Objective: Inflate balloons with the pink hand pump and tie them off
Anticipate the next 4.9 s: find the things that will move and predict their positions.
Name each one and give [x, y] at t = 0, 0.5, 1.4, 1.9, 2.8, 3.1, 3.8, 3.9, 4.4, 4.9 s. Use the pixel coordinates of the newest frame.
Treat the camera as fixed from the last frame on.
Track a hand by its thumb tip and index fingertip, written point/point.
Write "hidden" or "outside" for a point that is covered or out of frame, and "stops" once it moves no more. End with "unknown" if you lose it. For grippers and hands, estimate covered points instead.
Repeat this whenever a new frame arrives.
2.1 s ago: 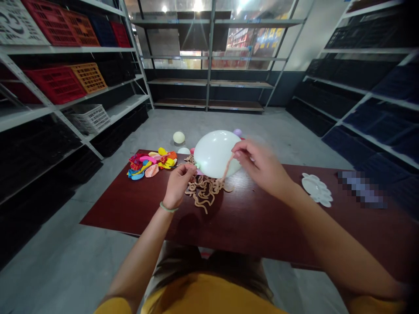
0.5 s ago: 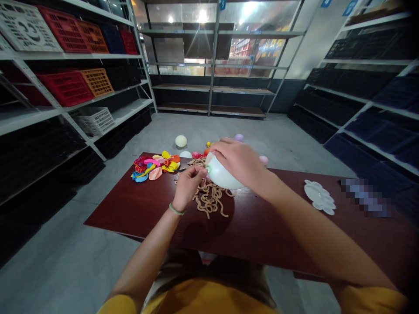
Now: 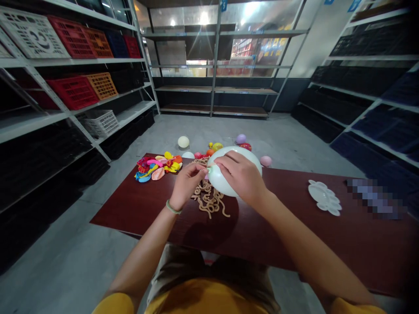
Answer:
pale white inflated balloon: [232, 170] [240, 175] [220, 143] [235, 150] [231, 186] [235, 215] [237, 206] [237, 205] [232, 201] [227, 187]
short tan string: [210, 166] [213, 170] [214, 163] [217, 163] [220, 174] [217, 181] [216, 183] [217, 180] [203, 180] [203, 177]
left hand: [207, 170]/[208, 173] [209, 166]/[207, 170] [208, 162]/[206, 166] [211, 164]/[208, 171] [216, 185]/[218, 184] [216, 191]/[216, 197] [225, 190]/[216, 202] [221, 187]/[216, 200] [209, 177]/[210, 189] [209, 176]/[210, 179]
right hand: [222, 163]/[215, 166] [225, 169]/[218, 171] [223, 173]/[219, 172] [230, 165]/[231, 172] [231, 167]/[225, 171] [223, 174]/[223, 181] [200, 171]/[221, 183] [207, 159]/[221, 180] [224, 175]/[213, 172] [231, 176]/[226, 180]

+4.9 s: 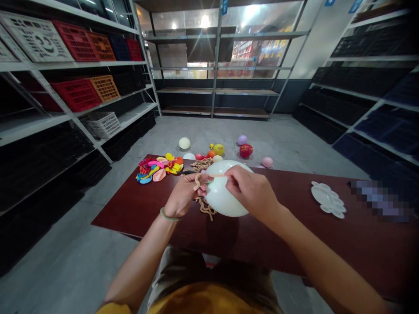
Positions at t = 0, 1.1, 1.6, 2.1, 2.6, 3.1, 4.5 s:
pale white inflated balloon: [229, 188] [222, 185] [224, 188] [227, 192] [214, 166] [215, 158] [225, 156]
short tan string: [205, 179] [206, 182] [205, 186] [204, 188] [210, 182] [208, 183] [219, 190]
left hand: [210, 177]/[211, 181] [206, 182]/[205, 179] [203, 180]/[205, 176] [206, 182]/[206, 180] [208, 183]/[207, 184] [208, 183]/[207, 184] [224, 190]/[225, 189]
right hand: [233, 178]/[228, 182] [211, 178]/[214, 182] [214, 175]/[210, 174] [221, 174]/[217, 176] [232, 174]/[226, 178] [222, 178]/[216, 176] [249, 168]/[258, 149]

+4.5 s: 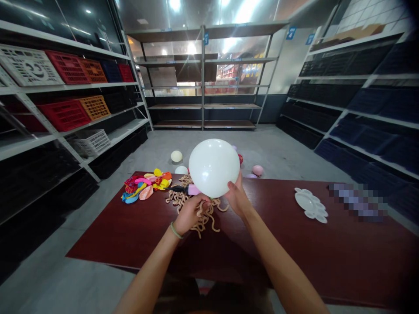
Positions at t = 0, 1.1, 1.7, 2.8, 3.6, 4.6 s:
pale white inflated balloon: [214, 167] [229, 169] stops
bright pink balloon: [143, 181] [143, 181] [143, 181] [151, 179] [204, 197] [200, 197]
left hand: [208, 204]/[210, 203] [201, 149]/[199, 145] [142, 183]/[147, 182] [141, 187]/[143, 182] [199, 192]/[199, 193] [198, 193]/[201, 198]

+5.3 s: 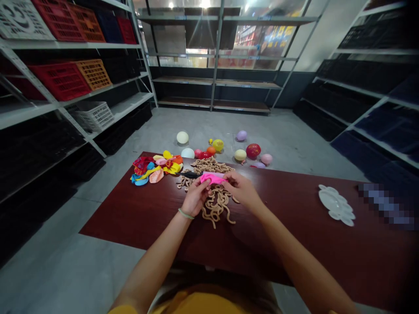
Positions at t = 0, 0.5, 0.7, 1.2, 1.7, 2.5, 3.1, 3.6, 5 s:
bright pink balloon: [211, 178] [202, 178] [191, 175] [177, 170] [179, 169] [189, 171] [187, 171] [187, 171] [195, 140]
pink hand pump: [198, 175] [198, 175] [198, 175] [217, 178] [230, 183] [227, 193] [226, 194] [223, 195] [221, 190]
left hand: [211, 180]/[209, 180] [195, 172]/[203, 176] [193, 172]/[196, 173] [181, 168]/[182, 166] [188, 171]/[184, 165] [188, 171]/[187, 172] [188, 171]/[187, 171] [193, 171]/[191, 173] [207, 151]/[210, 159]
right hand: [221, 182]/[222, 183] [203, 177]/[202, 180] [198, 182]/[196, 180] [214, 182]/[211, 171] [233, 193]/[231, 177] [235, 201]/[231, 185] [232, 202]/[230, 185] [229, 203]/[227, 186] [232, 206]/[231, 187]

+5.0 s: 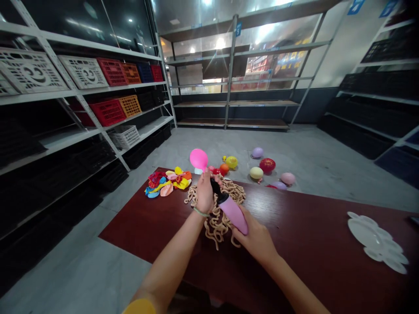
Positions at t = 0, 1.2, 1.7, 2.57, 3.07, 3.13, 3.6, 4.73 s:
bright pink balloon: [198, 159] [189, 172] [172, 150] [166, 152] [184, 162] [168, 160] [182, 159] [166, 155]
pink hand pump: [230, 209] [225, 212] [221, 213] [221, 218] [220, 218] [219, 220] [223, 218] [219, 221]
left hand: [209, 168]/[213, 175] [195, 167]/[201, 169] [183, 157]/[187, 165] [179, 161]/[180, 166] [193, 175]/[195, 180] [185, 171]/[186, 176] [195, 175]/[197, 182] [181, 171]/[182, 174]
right hand: [236, 226]/[235, 205] [234, 228]/[232, 207] [230, 230]/[228, 208] [229, 234]/[226, 212] [229, 235]/[227, 213] [228, 237]/[225, 214] [231, 234]/[228, 213] [229, 236]/[224, 215]

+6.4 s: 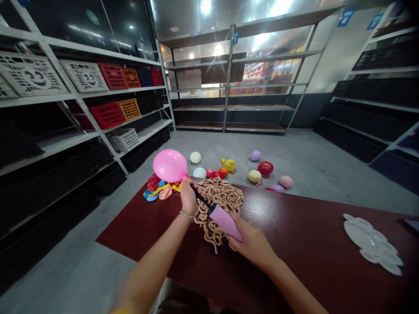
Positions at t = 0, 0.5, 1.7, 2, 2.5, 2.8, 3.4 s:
bright pink balloon: [170, 166] [175, 157] [157, 150] [152, 148] [187, 163] [153, 157] [188, 154]
pink hand pump: [222, 219] [225, 216] [220, 220] [218, 221] [227, 218] [223, 219] [231, 215]

